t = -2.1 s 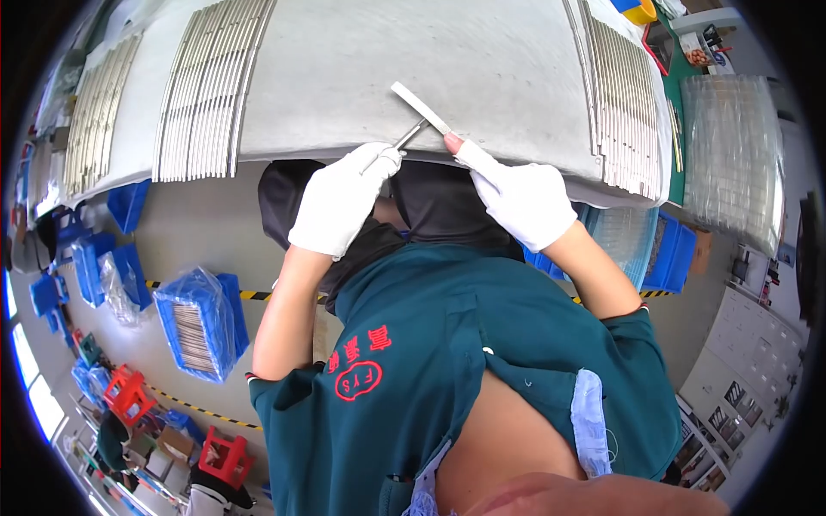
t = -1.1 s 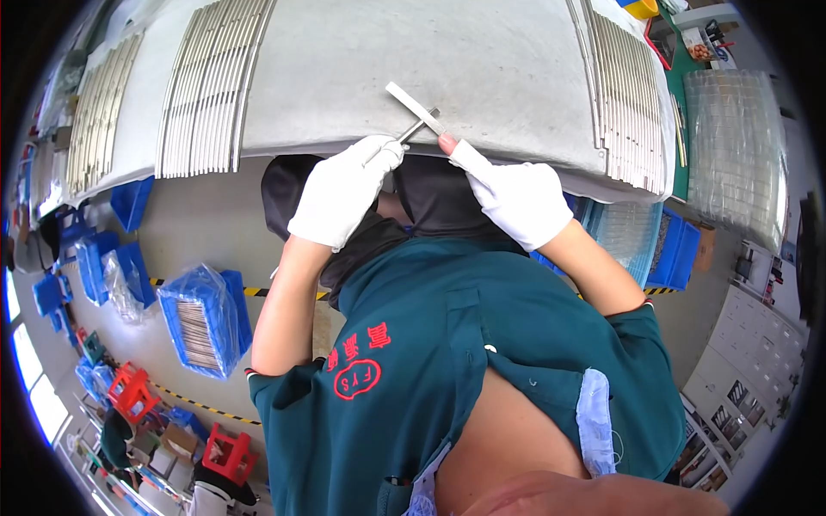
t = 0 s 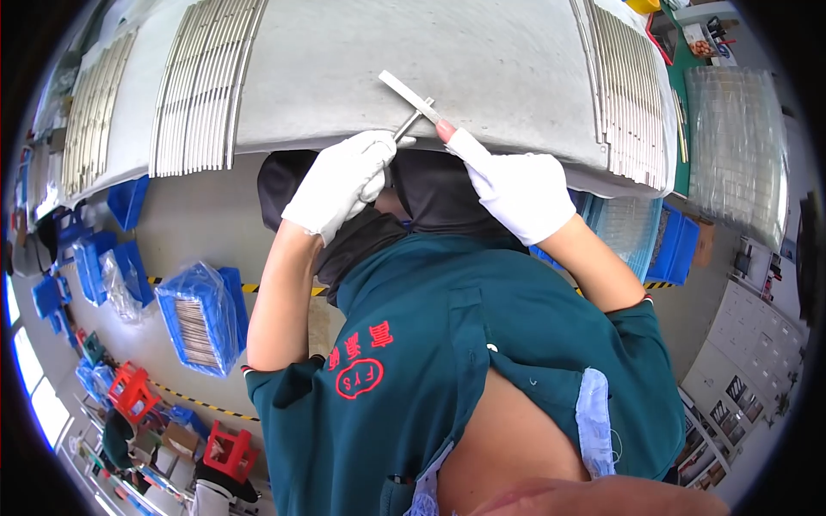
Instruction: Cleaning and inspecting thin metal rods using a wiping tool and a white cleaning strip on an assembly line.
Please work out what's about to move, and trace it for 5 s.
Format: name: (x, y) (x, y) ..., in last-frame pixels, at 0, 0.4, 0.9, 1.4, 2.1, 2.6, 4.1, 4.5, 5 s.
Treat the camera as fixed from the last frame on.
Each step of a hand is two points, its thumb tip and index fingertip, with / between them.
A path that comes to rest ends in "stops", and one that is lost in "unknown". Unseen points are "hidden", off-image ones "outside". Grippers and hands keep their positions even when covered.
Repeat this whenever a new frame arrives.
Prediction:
flat white file strip: (412, 98) (426, 100) (441, 119) (429, 84) (426, 84) (427, 102) hidden hidden outside
thin metal rod: (365, 172) (362, 173) (366, 174) (379, 172) (402, 181) (401, 184) (578, 32) (555, 47) (546, 33)
thin metal rod: (241, 75) (241, 75) (241, 75) (241, 75) (241, 75) (241, 75) (240, 59) (289, 42) (366, 38)
left hand: (388, 140)/(399, 151) (388, 143)/(400, 149) (391, 141)/(402, 151) (399, 148)/(408, 151) (416, 157)/(425, 147) (415, 156)/(424, 146) (266, 73)/(234, 63) (328, 39)/(301, 25) (371, 50)/(371, 44)
right hand: (484, 165)/(448, 128) (491, 167)/(455, 128) (497, 180)/(468, 141) (486, 162)/(460, 121) (475, 176)/(453, 127) (476, 183)/(448, 132) (626, 90)/(608, 81) (589, 114)/(592, 82) (531, 26)/(513, 2)

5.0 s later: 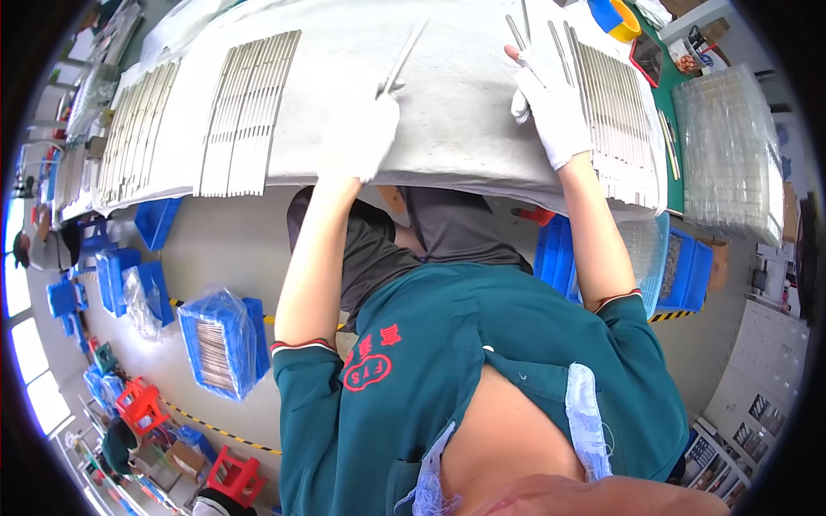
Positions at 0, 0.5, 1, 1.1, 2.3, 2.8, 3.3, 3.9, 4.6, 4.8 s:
flat white file strip: (514, 35) (485, 107) (450, 155) (449, 160) (452, 162) (430, 137) (424, 142) (443, 151) (455, 149) (442, 152)
thin metal rod: (536, 77) (566, 98) stops
thin metal rod: (386, 90) (395, 213) (383, 206) (381, 208) (381, 205) (381, 204) (382, 204) (385, 206) (394, 210) (394, 205)
left hand: (391, 100)/(390, 95) (404, 193)/(420, 202) (406, 193)/(411, 193) (403, 194)/(408, 190) (397, 210)/(412, 188) (411, 209)/(411, 182) (397, 210)/(412, 189) (407, 192)/(416, 189) (410, 186)/(426, 192) (412, 186)/(424, 188)
right hand: (522, 73)/(507, 52) (523, 181)/(508, 140) (505, 216)/(481, 177) (504, 218)/(476, 182) (508, 220)/(485, 184) (492, 200)/(463, 165) (489, 205)/(459, 169) (498, 208)/(468, 172) (503, 213)/(479, 177) (496, 211)/(469, 174)

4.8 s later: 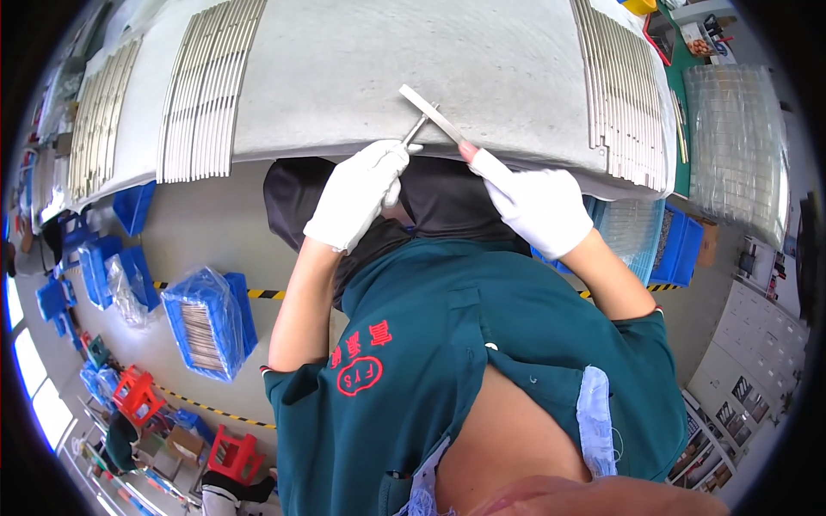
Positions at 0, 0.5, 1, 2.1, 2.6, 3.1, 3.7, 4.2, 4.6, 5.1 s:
flat white file strip: (434, 116) (437, 95) (499, 48) (462, 59) (467, 62) (436, 86) (420, 101) (432, 98) stops
thin metal rod: (379, 178) (382, 178) (418, 167) (423, 145) (426, 143) (400, 180) (399, 193) (402, 188) stops
left hand: (400, 155)/(413, 157) (409, 154)/(422, 152) (444, 142)/(461, 139) (445, 115)/(457, 128) (446, 111)/(456, 131) (407, 147)/(427, 143) (419, 156)/(426, 159) (422, 156)/(424, 156) (422, 156)/(428, 155) (419, 153)/(430, 151)
right hand: (494, 183)/(466, 142) (495, 167)/(466, 128) (525, 131)/(525, 94) (504, 113)/(488, 78) (499, 118)/(490, 85) (476, 158)/(470, 135) (473, 186)/(450, 137) (483, 179)/(462, 130) (479, 186)/(452, 133) (478, 187)/(455, 136)

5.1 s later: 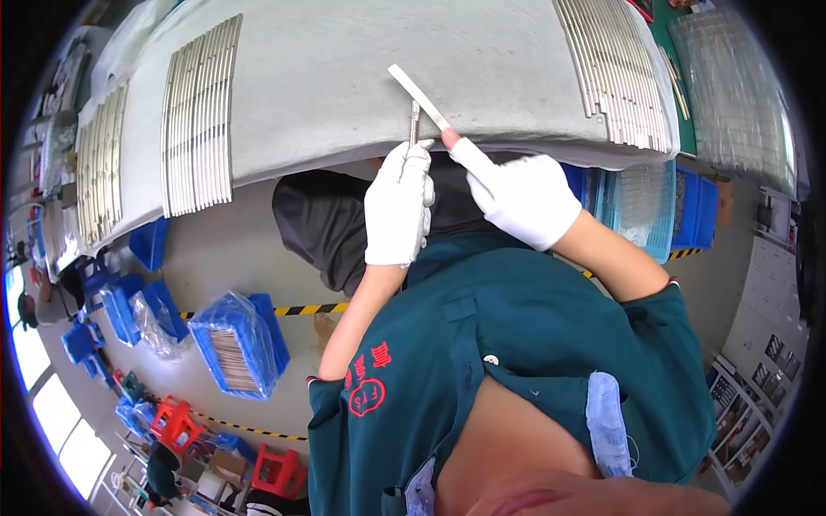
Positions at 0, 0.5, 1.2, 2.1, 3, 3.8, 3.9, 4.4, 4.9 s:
flat white file strip: (419, 99) (431, 108) hidden outside (471, 69) (437, 81) (440, 88) (403, 117) (432, 130)
thin metal rod: (407, 187) (408, 188) (508, 147) (546, 13) stops
thin metal rod: (230, 104) (230, 104) (230, 104) (282, 75) (363, 188) (350, 208) stops
left hand: (416, 151)/(428, 147) (419, 155)/(429, 150) (409, 161)/(395, 129) (296, 48)/(281, 53) (407, 142)/(406, 136) (383, 177)/(389, 150) (390, 176)/(394, 152) (389, 167)/(389, 154) (386, 166)/(385, 152)
right hand: (481, 177)/(448, 129) (492, 185)/(460, 137) (654, 108)/(598, 133) (505, 52)/(481, 29) (519, 133)/(494, 102) (497, 149)/(477, 108) (497, 155)/(476, 109) (491, 174)/(450, 138) (505, 176)/(465, 144)

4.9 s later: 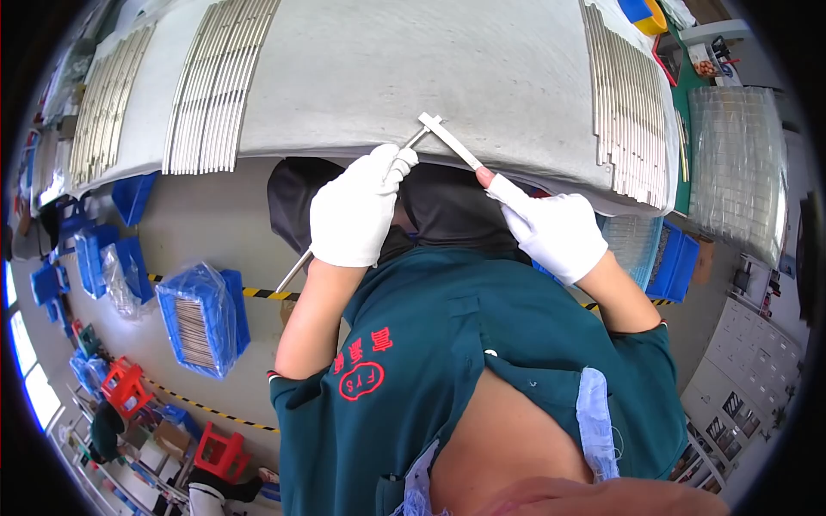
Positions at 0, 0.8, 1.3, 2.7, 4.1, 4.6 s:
flat white file strip: (452, 143) (442, 138) (441, 109) (444, 95) (440, 115) (438, 107)
thin metal rod: (356, 197) (359, 196) (363, 195) (373, 192) (418, 193) (418, 195)
left hand: (401, 168)/(402, 154) (401, 169)/(406, 158) (402, 170)/(410, 159) (408, 178)/(416, 163) (432, 161)/(442, 164) (430, 159)/(436, 159)
right hand: (510, 202)/(481, 164) (500, 199)/(471, 162) (499, 183)/(472, 141) (497, 176)/(471, 141) (485, 190)/(465, 142) (488, 186)/(465, 139)

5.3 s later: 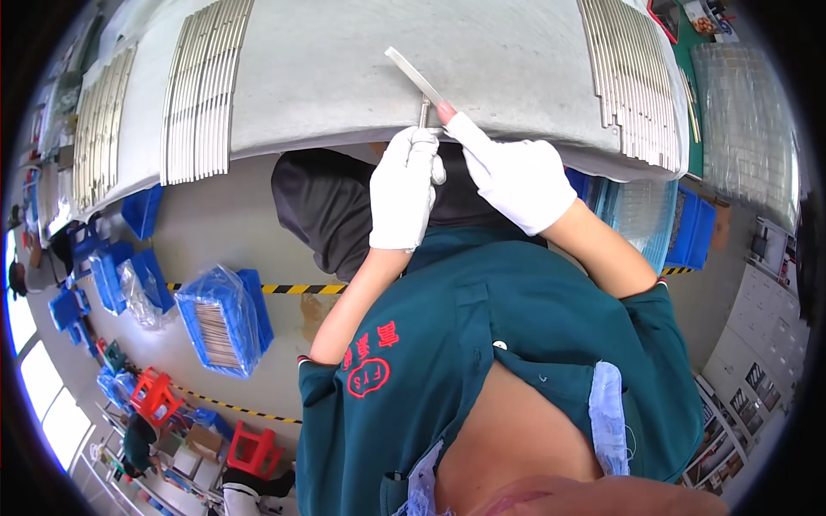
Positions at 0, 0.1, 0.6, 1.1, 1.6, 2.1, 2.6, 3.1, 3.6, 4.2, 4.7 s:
flat white file strip: (416, 77) (431, 95) (433, 65) (433, 89) (451, 106) (427, 91) (449, 67) hidden hidden outside (473, 51)
thin metal rod: (414, 175) (415, 175) (418, 172) (418, 174) (407, 176) (401, 174) (401, 168) (514, 143) (540, 9) (568, 32) (580, 27)
thin metal rod: (234, 79) (234, 79) (234, 79) (234, 79) (234, 79) (234, 79) (234, 79) (234, 79) (250, 69) (331, 50) (364, 174)
left hand: (426, 139)/(436, 138) (427, 139)/(438, 138) (428, 138)/(439, 137) (429, 140)/(439, 137) (426, 140)/(440, 136) (421, 143)/(435, 142) (422, 141)/(438, 140) (445, 161)/(443, 136) (294, 87)/(262, 78) (334, 43)/(321, 43) (375, 159)/(386, 153)
right hand: (481, 156)/(448, 108) (489, 165)/(457, 115) (484, 153)/(458, 105) (489, 165)/(463, 119) (506, 170)/(480, 130) (499, 161)/(461, 120) (490, 152)/(467, 108) (694, 120)/(646, 105) (601, 84)/(590, 75) (568, 16)/outside (520, 134)/(504, 82)

